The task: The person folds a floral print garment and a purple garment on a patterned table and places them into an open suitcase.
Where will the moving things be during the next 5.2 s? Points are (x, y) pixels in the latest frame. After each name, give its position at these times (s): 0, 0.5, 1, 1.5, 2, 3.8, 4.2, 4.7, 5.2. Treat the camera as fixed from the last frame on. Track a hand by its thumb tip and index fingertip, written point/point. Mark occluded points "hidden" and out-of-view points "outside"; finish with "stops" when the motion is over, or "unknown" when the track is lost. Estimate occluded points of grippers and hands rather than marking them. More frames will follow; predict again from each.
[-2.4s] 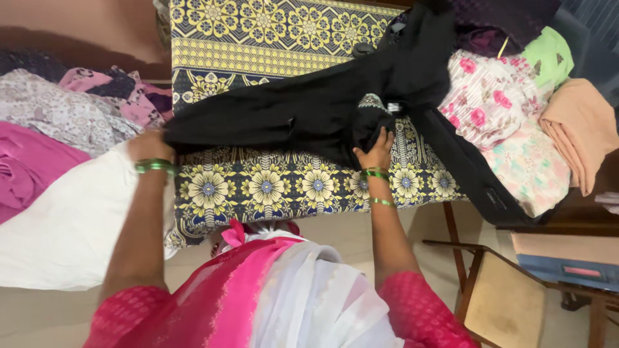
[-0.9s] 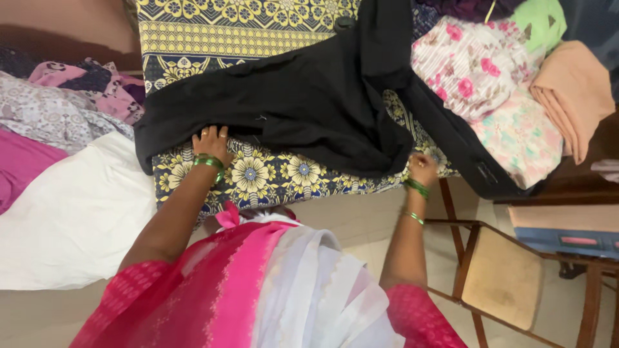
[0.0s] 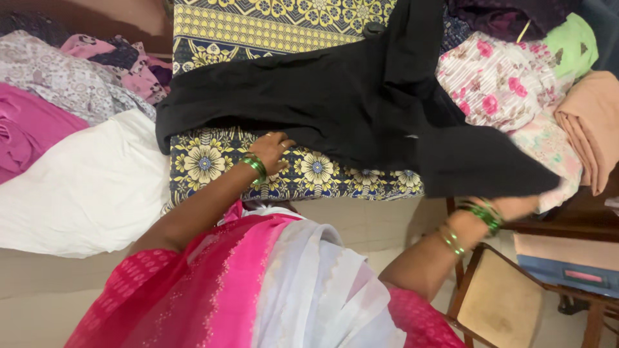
black long-sleeved garment: (324, 102) (334, 95) (333, 72) (293, 86) (239, 110) (275, 6) (269, 93) (272, 115) (284, 92)
left hand: (289, 166)/(294, 143) (273, 123)/(250, 92) (271, 78)/(231, 44) (122, 44)/(121, 46) (1, 117)/outside outside (70, 146)/(77, 144) (84, 196)/(89, 191) (92, 94)/(89, 85)
right hand: (514, 157)/(519, 157) (616, 223)/(610, 190) (596, 197)/(589, 169) (584, 166)/(576, 144) (428, 131)/(431, 124) (513, 101)/(523, 84) (412, 179)/(412, 168) (423, 213)/(429, 204) (430, 140)/(455, 128)

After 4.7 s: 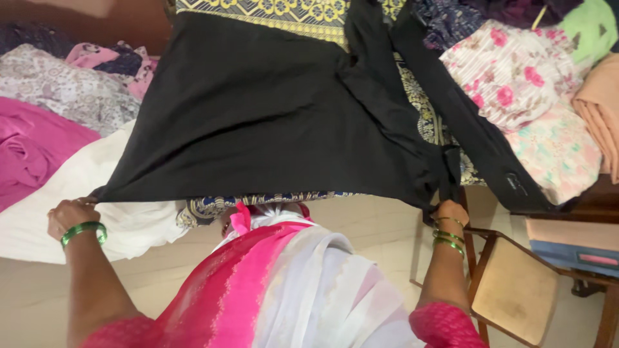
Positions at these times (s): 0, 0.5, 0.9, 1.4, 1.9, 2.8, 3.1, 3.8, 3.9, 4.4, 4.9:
black long-sleeved garment: (276, 116) (288, 93) (281, 90) (261, 83) (272, 114) (282, 106) (283, 106) (286, 107) (287, 108) (282, 104) (287, 109)
left hand: (88, 204)/(93, 200) (89, 101)/(85, 92) (166, 131)/(165, 155) (157, 136)/(141, 134) (162, 169)/(141, 164) (175, 150)/(162, 139) (206, 186)/(191, 174) (165, 178)/(164, 170) (133, 166)/(131, 160) (179, 178)/(170, 181) (121, 168)/(116, 170)
right hand: (431, 211)/(438, 203) (439, 138)/(467, 126) (383, 149)/(379, 162) (433, 122)/(430, 132) (420, 133)/(437, 140) (340, 132)/(343, 123) (297, 168)/(303, 157) (306, 168)/(303, 159) (307, 167)/(303, 159) (308, 163)/(305, 156) (306, 169)/(305, 158)

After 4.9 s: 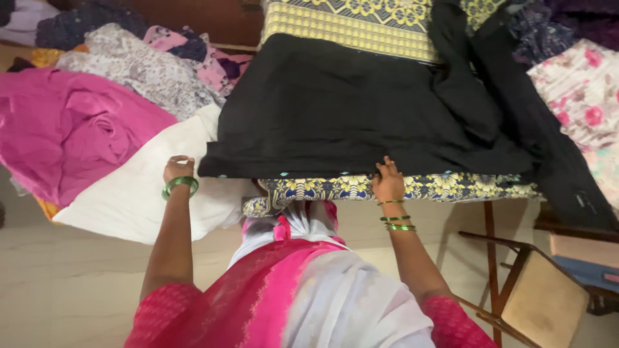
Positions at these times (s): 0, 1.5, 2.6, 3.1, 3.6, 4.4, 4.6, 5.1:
black long-sleeved garment: (363, 114) (375, 116) (370, 119) (384, 117) (384, 114) (385, 116) (389, 117) (392, 110)
left hand: (199, 157)/(193, 159) (319, 187)/(314, 163) (316, 163)/(307, 136) (315, 161)/(300, 131) (313, 158)/(298, 129) (326, 153)/(315, 128) (385, 143)/(389, 122) (492, 141)/(503, 122)
right hand: (375, 174)/(374, 163) (518, 160)/(512, 171) (470, 150)/(486, 136) (518, 145)/(526, 138) (531, 145)/(536, 149) (488, 156)/(490, 154) (499, 166)/(511, 161) (510, 161)/(517, 158)

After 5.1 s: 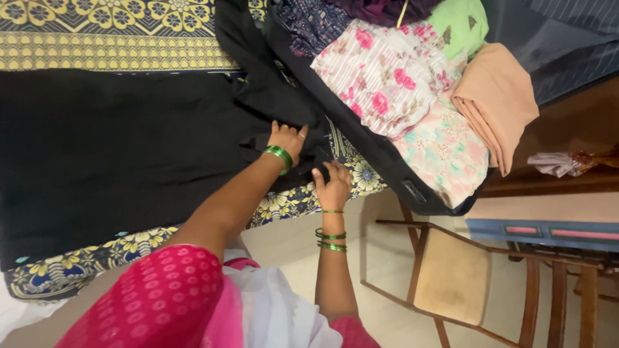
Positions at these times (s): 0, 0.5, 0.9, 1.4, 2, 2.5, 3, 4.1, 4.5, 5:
black long-sleeved garment: (155, 150) (160, 150) (149, 157) (159, 153) (149, 152) (162, 156) (152, 158) (144, 152) (158, 158) (169, 156)
left hand: (295, 154)/(300, 131) (212, 153)/(206, 142) (180, 173)/(171, 166) (210, 161)/(193, 138) (162, 200)/(159, 179) (145, 183)/(140, 174) (155, 230)/(152, 198) (16, 208)/outside (10, 143)/outside (16, 114)/outside
right hand: (315, 171)/(323, 166) (371, 176)/(368, 170) (296, 182)/(295, 174) (292, 187)/(301, 170) (316, 166)/(320, 153) (291, 149)/(291, 143) (192, 215)/(191, 190) (226, 148)/(247, 126) (215, 106)/(221, 90) (230, 75)/(242, 63)

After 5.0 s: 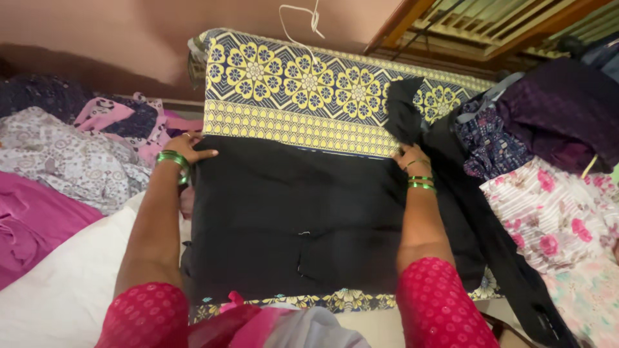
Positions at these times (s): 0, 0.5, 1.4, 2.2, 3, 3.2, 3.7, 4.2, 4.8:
black long-sleeved garment: (319, 217) (314, 225) (314, 242) (320, 237) (315, 227) (304, 228) (291, 227) stops
left hand: (215, 156)/(198, 137) (156, 167)/(156, 164) (136, 250)/(143, 233) (262, 243)/(252, 208) (228, 190)/(222, 180) (216, 188)/(207, 179) (170, 194)/(161, 187) (173, 193)/(163, 180) (217, 188)/(211, 179)
right hand: (391, 154)/(402, 143) (457, 148)/(464, 140) (484, 259)/(485, 255) (443, 225)/(463, 226) (431, 203)/(437, 189) (434, 210)/(443, 195) (424, 196)/(443, 189) (450, 221)/(454, 216) (446, 195)/(456, 185)

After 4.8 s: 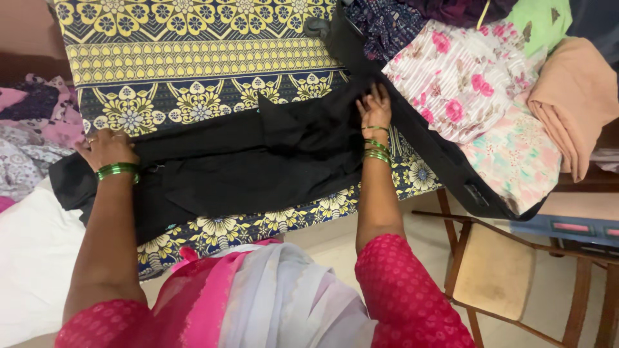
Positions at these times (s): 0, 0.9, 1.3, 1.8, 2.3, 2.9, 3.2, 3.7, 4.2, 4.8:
left hand: (135, 148)/(124, 139) (196, 180)/(166, 150) (189, 198)/(153, 169) (205, 197)/(185, 173) (266, 191)/(267, 164) (269, 178)/(272, 165) (280, 173)/(281, 165) (259, 150)/(258, 152) (245, 155)/(226, 136) (184, 126)/(184, 123)
right hand: (368, 99)/(378, 87) (375, 160)/(391, 156) (382, 155)/(390, 150) (336, 152)/(341, 139) (300, 166)/(308, 165) (346, 138)/(361, 129) (357, 122)/(364, 125) (380, 117)/(377, 111) (316, 132)/(332, 117) (309, 147)/(321, 126)

